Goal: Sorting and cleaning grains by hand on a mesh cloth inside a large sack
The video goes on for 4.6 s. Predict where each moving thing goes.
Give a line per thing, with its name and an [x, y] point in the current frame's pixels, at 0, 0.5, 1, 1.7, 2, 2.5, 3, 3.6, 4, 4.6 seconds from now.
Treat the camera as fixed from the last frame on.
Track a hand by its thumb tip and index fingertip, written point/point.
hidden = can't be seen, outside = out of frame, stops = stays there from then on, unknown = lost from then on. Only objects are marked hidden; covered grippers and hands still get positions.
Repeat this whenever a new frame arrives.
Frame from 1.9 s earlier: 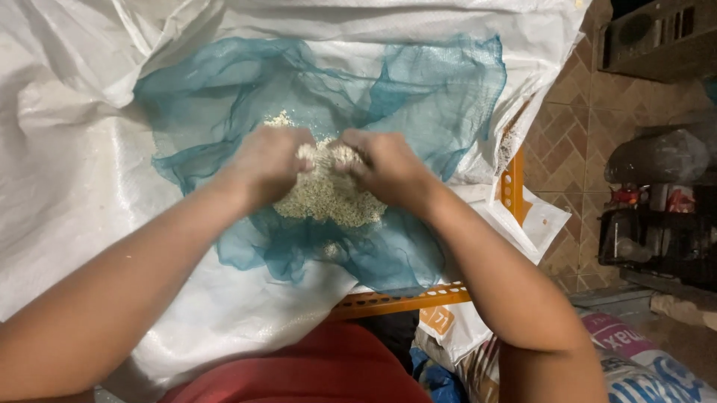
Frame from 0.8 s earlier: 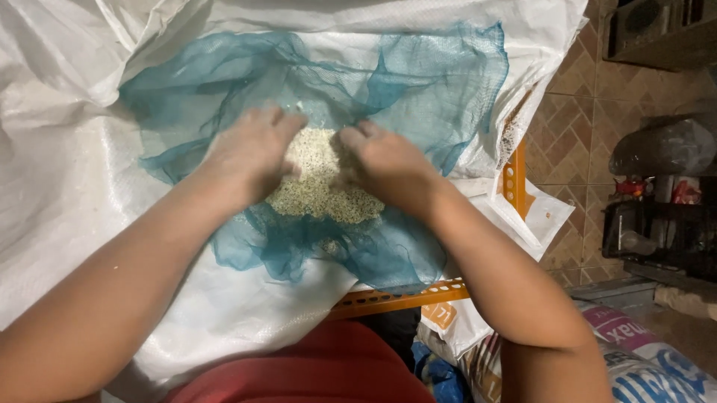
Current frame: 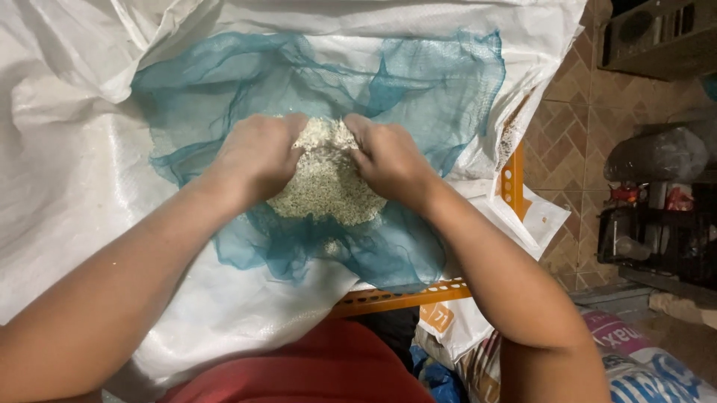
pile of pale grains: [325, 168] [317, 174] [324, 174] [313, 170] [315, 168] [330, 169] [313, 169] [320, 142] [253, 158] [292, 160]
left hand: [300, 145]/[294, 137] [297, 187]/[301, 137] [290, 141]/[296, 150] [300, 195]/[303, 157] [305, 171]/[307, 163] [312, 142]/[307, 151] [303, 156]/[306, 136] [292, 139]/[301, 154] [289, 212]/[286, 183] [334, 220]/[321, 176]
right hand: [352, 150]/[350, 146] [321, 193]/[335, 145] [343, 161]/[335, 147] [339, 180]/[337, 161] [354, 202]/[342, 162] [350, 173]/[343, 152] [339, 157]/[317, 118] [309, 187]/[300, 158] [302, 180]/[290, 157] [348, 191]/[325, 152]

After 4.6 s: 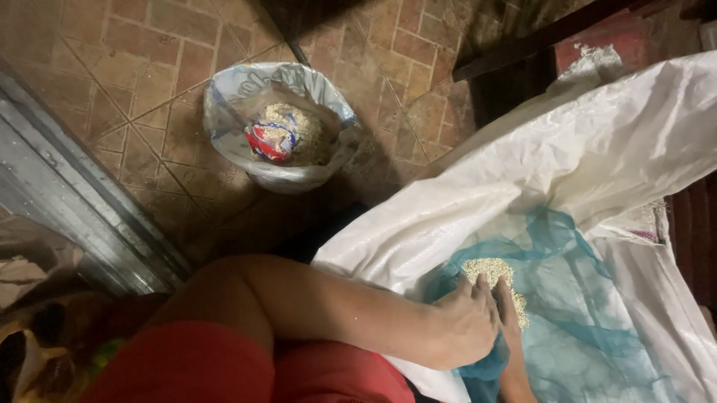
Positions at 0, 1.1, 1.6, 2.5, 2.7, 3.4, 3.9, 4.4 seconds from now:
pile of pale grains: [493, 282] [463, 288] [470, 296] [457, 299] [455, 294] [464, 264] stops
open silvery plastic bag: [281, 125] [281, 125] [281, 125] [281, 125] [281, 125] [281, 125] [281, 125] [263, 172]
left hand: [468, 335]/[492, 305] [430, 279]/[467, 254] [453, 288]/[483, 264] [486, 275]/[465, 266] [493, 275]/[464, 263] [469, 218]/[435, 228] [250, 108]/[266, 104] [310, 177]/[317, 173]
right hand: [467, 319]/[481, 284] [443, 315]/[473, 290] [473, 304]/[483, 281] [488, 312]/[482, 300] [479, 313]/[470, 304] [495, 306]/[486, 303] [529, 313]/[519, 307] [531, 321]/[522, 312]

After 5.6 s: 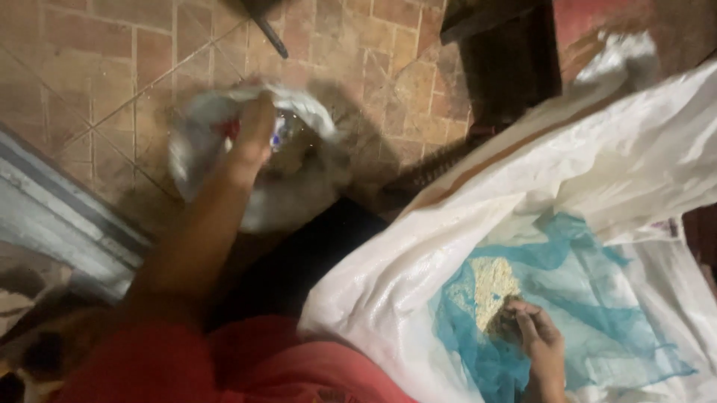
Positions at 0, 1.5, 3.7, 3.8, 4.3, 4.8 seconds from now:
blue mesh cloth: [543, 308] [543, 308] [543, 308] [485, 284] [503, 295] [501, 278]
open silvery plastic bag: [255, 154] [253, 54] hidden hidden hidden hidden
left hand: [267, 92]/[282, 101] [301, 130]/[306, 114] [416, 195]/[439, 163] [428, 327]/[437, 328] [416, 266]/[431, 270] [437, 231]/[445, 223]
right hand: [519, 314]/[510, 306] [506, 300]/[498, 291] [456, 365]/[469, 312] [426, 382]/[454, 334] [461, 387]/[479, 353] [534, 351]/[547, 345]

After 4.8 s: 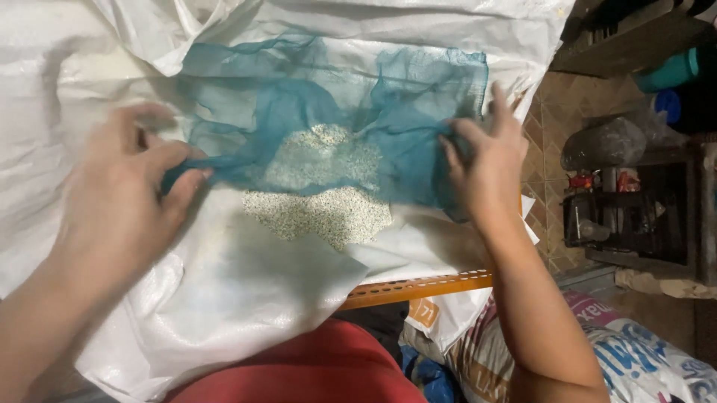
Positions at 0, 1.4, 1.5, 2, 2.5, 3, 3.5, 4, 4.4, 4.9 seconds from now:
blue mesh cloth: [330, 129] [346, 112] [346, 111] [349, 151] [346, 141] [348, 141] [350, 166] [343, 158] [361, 144] [355, 155]
pile of pale grains: [325, 154] [338, 142] [341, 142] [327, 142] [322, 137] [322, 137] [314, 146] [328, 168] [325, 152] [305, 160]
left hand: [196, 178]/[196, 161] [264, 133]/[287, 114] [266, 134]/[287, 118] [210, 233]/[230, 216] [203, 242]/[196, 186] [218, 244]/[196, 174] [299, 295]/[314, 233] [255, 288]/[260, 238] [278, 228]/[274, 170] [318, 132]/[273, 42]
right hand: [440, 143]/[445, 125] [486, 112]/[476, 87] [459, 117]/[449, 97] [428, 262]/[433, 185] [492, 194]/[493, 167] [342, 267]/[326, 224] [324, 174]/[318, 125] [357, 192]/[331, 167] [308, 188]/[279, 164] [326, 210]/[289, 166]

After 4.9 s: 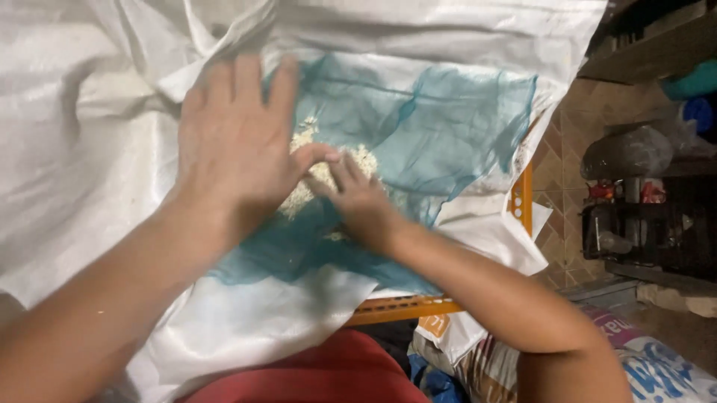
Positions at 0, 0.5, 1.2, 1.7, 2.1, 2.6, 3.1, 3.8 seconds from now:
blue mesh cloth: [364, 168] [356, 174] [352, 177] [355, 182] [358, 168] [362, 159] [366, 160] [364, 153]
pile of pale grains: [319, 168] [325, 173] [325, 183] [338, 175] [352, 179] [349, 173] [346, 173] [333, 151]
left hand: [330, 143]/[285, 57] [253, 123]/[275, 70] [243, 82]/[259, 64] [299, 113]/[259, 68] [253, 97]/[259, 77] [263, 97]/[267, 78] [252, 107]/[264, 91] [262, 117]/[273, 97]
right hand: [340, 216]/[303, 173] [365, 158]/[362, 141] [343, 166]/[339, 153] [399, 169]/[414, 102] [486, 106]/[484, 89] [484, 82]/[486, 72] [454, 135]/[447, 133] [345, 193]/[340, 199]

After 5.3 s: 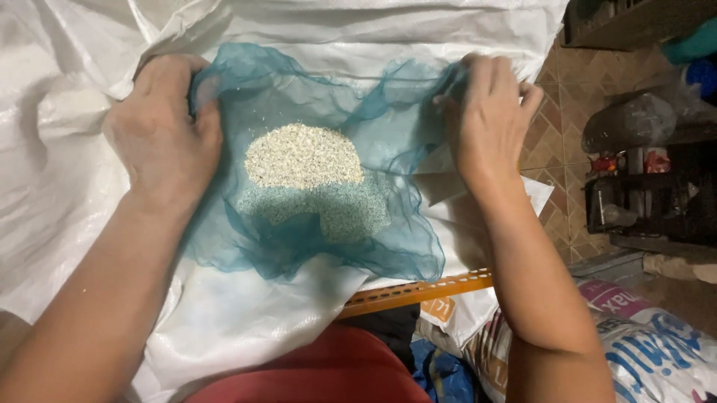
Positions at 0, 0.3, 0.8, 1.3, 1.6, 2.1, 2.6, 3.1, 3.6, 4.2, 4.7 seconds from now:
blue mesh cloth: [325, 162] [320, 163] [335, 145] [327, 147] [332, 148] [328, 143] [323, 154] [318, 158] [320, 152] [327, 138] [332, 134]
left hand: [206, 83]/[200, 71] [225, 88]/[206, 64] [201, 85]/[198, 44] [210, 115]/[230, 63] [208, 116]/[228, 64] [214, 97]/[230, 56] [203, 94]/[225, 52] [206, 117]/[229, 72] [200, 101]/[222, 59] [218, 95]/[243, 47] [210, 102]/[229, 49]
right hand: [437, 98]/[466, 60] [444, 80]/[445, 71] [491, 11]/[504, 14] [438, 95]/outside [467, 63]/outside [300, 252]/[281, 237] [307, 264]/[273, 249] [423, 83]/[477, 20] [465, 36]/[472, 33] [469, 38]/[482, 32] [302, 243]/[284, 182]

